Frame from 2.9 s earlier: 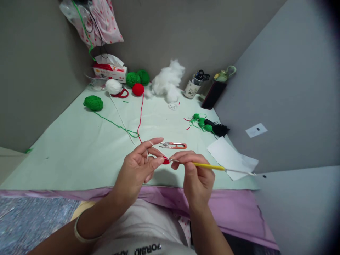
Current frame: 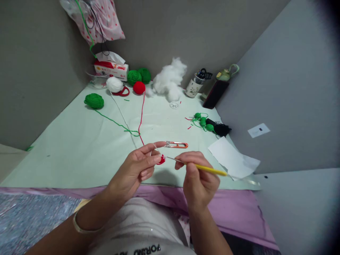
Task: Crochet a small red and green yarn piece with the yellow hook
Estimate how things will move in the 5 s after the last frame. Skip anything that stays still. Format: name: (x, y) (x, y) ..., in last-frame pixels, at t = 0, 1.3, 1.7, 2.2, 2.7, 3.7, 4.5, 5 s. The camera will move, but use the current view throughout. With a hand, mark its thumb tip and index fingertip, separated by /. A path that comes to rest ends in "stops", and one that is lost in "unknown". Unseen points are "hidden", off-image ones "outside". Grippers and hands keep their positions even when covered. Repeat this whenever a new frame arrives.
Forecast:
yellow crochet hook: (208, 169) (203, 157) (200, 174) (177, 194) (202, 165) (184, 182) (192, 166) (198, 157)
small red and white crochet piece: (161, 159) (164, 161) (162, 161) (164, 161) (167, 162) hidden (165, 156) (172, 156)
left hand: (166, 156)/(167, 144) (167, 157)/(167, 147) (161, 158)/(165, 152) (170, 160)/(170, 144) (171, 158)/(171, 145) (169, 154)/(170, 144) (173, 154)/(164, 136) (168, 157)/(170, 140)
right hand: (185, 163)/(175, 160) (189, 155)/(180, 157) (178, 166)/(169, 164) (166, 169)/(160, 166) (182, 159)/(174, 159) (171, 164)/(164, 156) (172, 154)/(166, 152) (182, 150)/(175, 149)

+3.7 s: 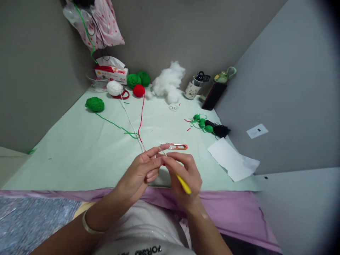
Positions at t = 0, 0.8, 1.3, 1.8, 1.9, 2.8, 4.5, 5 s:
yellow crochet hook: (183, 183) (191, 167) (197, 159) (198, 155) (198, 155) (172, 157) (163, 160) (177, 153)
small red and white crochet piece: hidden (164, 158) (171, 157) (179, 164) (178, 165) (157, 179) (152, 189) (165, 181)
green yarn strand: (119, 127) (119, 127) (119, 127) (131, 133) (131, 132) (134, 134) (116, 133) (114, 128)
left hand: (168, 155)/(169, 146) (172, 156)/(164, 138) (168, 159)/(169, 142) (129, 132)/(129, 134) (126, 129)/(125, 131) (154, 168)/(157, 173) unknown
right hand: (170, 165)/(163, 158) (171, 156)/(166, 154) (181, 152)/(174, 151) (187, 152)/(178, 154) (185, 154)/(178, 155) (157, 162)/(151, 160) (147, 170)/(141, 167) (162, 160)/(155, 152)

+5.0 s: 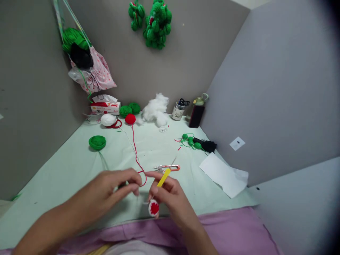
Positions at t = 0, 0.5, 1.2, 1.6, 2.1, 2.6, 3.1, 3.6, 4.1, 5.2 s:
yellow crochet hook: (164, 178) (168, 181) (164, 179) (171, 173) (160, 179) (163, 179) (166, 179) (179, 182) hidden (174, 205)
small red and white crochet piece: (154, 208) (160, 212) (157, 209) (164, 197) (156, 210) (158, 211) (159, 212) (156, 193) (154, 196) (151, 188)
green yarn strand: (105, 163) (116, 166) (112, 168) (101, 164) (102, 163) (110, 166) (114, 174) (114, 167) (115, 172) (113, 170)
left hand: (138, 183)/(139, 191) (138, 188)/(148, 167) (136, 173)/(150, 187) (124, 159)/(142, 176) (124, 156)/(139, 171) (144, 185)/(152, 169) (153, 181)/(158, 184) (153, 178)/(153, 169) (151, 185)/(155, 168) (155, 182)/(153, 166)
right hand: (149, 187)/(144, 179) (156, 189)/(155, 194) (152, 188)/(149, 184) (159, 178)/(157, 175) (148, 189)/(150, 190) unknown

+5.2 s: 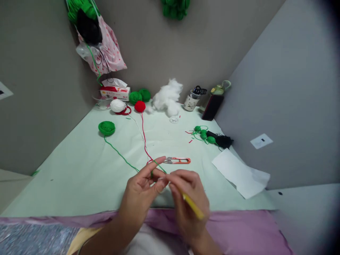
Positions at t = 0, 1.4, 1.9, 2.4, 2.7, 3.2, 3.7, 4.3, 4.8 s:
yellow crochet hook: (191, 204) (201, 181) (199, 178) (208, 181) (211, 189) (213, 186) (214, 206) (209, 197) (207, 214)
small red and white crochet piece: (164, 182) (167, 193) (168, 187) (166, 188) (166, 188) (166, 189) (165, 187) (164, 182) (160, 180)
left hand: (169, 176)/(166, 158) (171, 184)/(168, 165) (171, 184)/(168, 166) (168, 184)/(168, 171) (168, 184)/(167, 170) (168, 187)/(168, 172) (165, 185)/(167, 172) (166, 181)/(162, 168) (166, 180)/(163, 164)
right hand: (173, 183)/(167, 175) (184, 178)/(176, 181) (186, 174)/(178, 179) (194, 178)/(183, 184) (193, 184)/(182, 188) (196, 184)/(185, 187) (185, 195)/(176, 194) (188, 187)/(178, 187) (180, 197)/(170, 192)

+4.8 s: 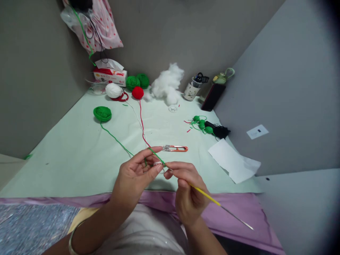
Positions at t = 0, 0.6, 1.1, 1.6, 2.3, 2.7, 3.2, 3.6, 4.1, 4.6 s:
yellow crochet hook: (205, 194) (201, 189) (202, 187) (204, 176) (208, 170) (211, 184) (207, 186) (201, 187) (199, 167) (202, 167)
small red and white crochet piece: (159, 164) (159, 165) (160, 165) (157, 173) (160, 169) (161, 169) (162, 169) (163, 169) (162, 173) (168, 170)
left hand: (165, 165)/(162, 149) (162, 163)/(161, 154) (162, 163)/(161, 153) (161, 165)/(161, 156) (165, 167)/(164, 156) (164, 167)/(162, 158) (162, 168)/(161, 160) (164, 167)/(161, 159) (164, 160)/(173, 153) (169, 172)/(170, 154)
right hand: (179, 179)/(169, 175) (178, 173)/(169, 171) (178, 174)/(170, 172) (183, 171)/(174, 171) (192, 166)/(182, 169) (188, 175)/(178, 173) (182, 176)/(174, 174) (178, 173)/(170, 171) (185, 164)/(176, 168) (186, 165)/(177, 168)

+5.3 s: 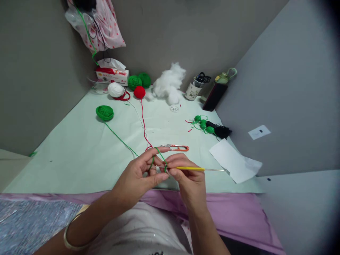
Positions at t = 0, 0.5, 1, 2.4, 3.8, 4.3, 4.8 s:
yellow crochet hook: (190, 169) (193, 167) (192, 167) (193, 165) (172, 199) (205, 170) (201, 174)
left hand: (168, 172)/(170, 150) (162, 167)/(166, 151) (159, 167)/(163, 154) (159, 161)/(173, 156) (169, 160)/(166, 148) (165, 164)/(167, 150) (171, 169)/(171, 152)
right hand: (169, 168)/(168, 166) (174, 166)/(173, 165) (173, 165)/(173, 166) (173, 166)/(173, 167) (163, 175)/(161, 169) (186, 166)/(180, 166) (179, 166)/(174, 165)

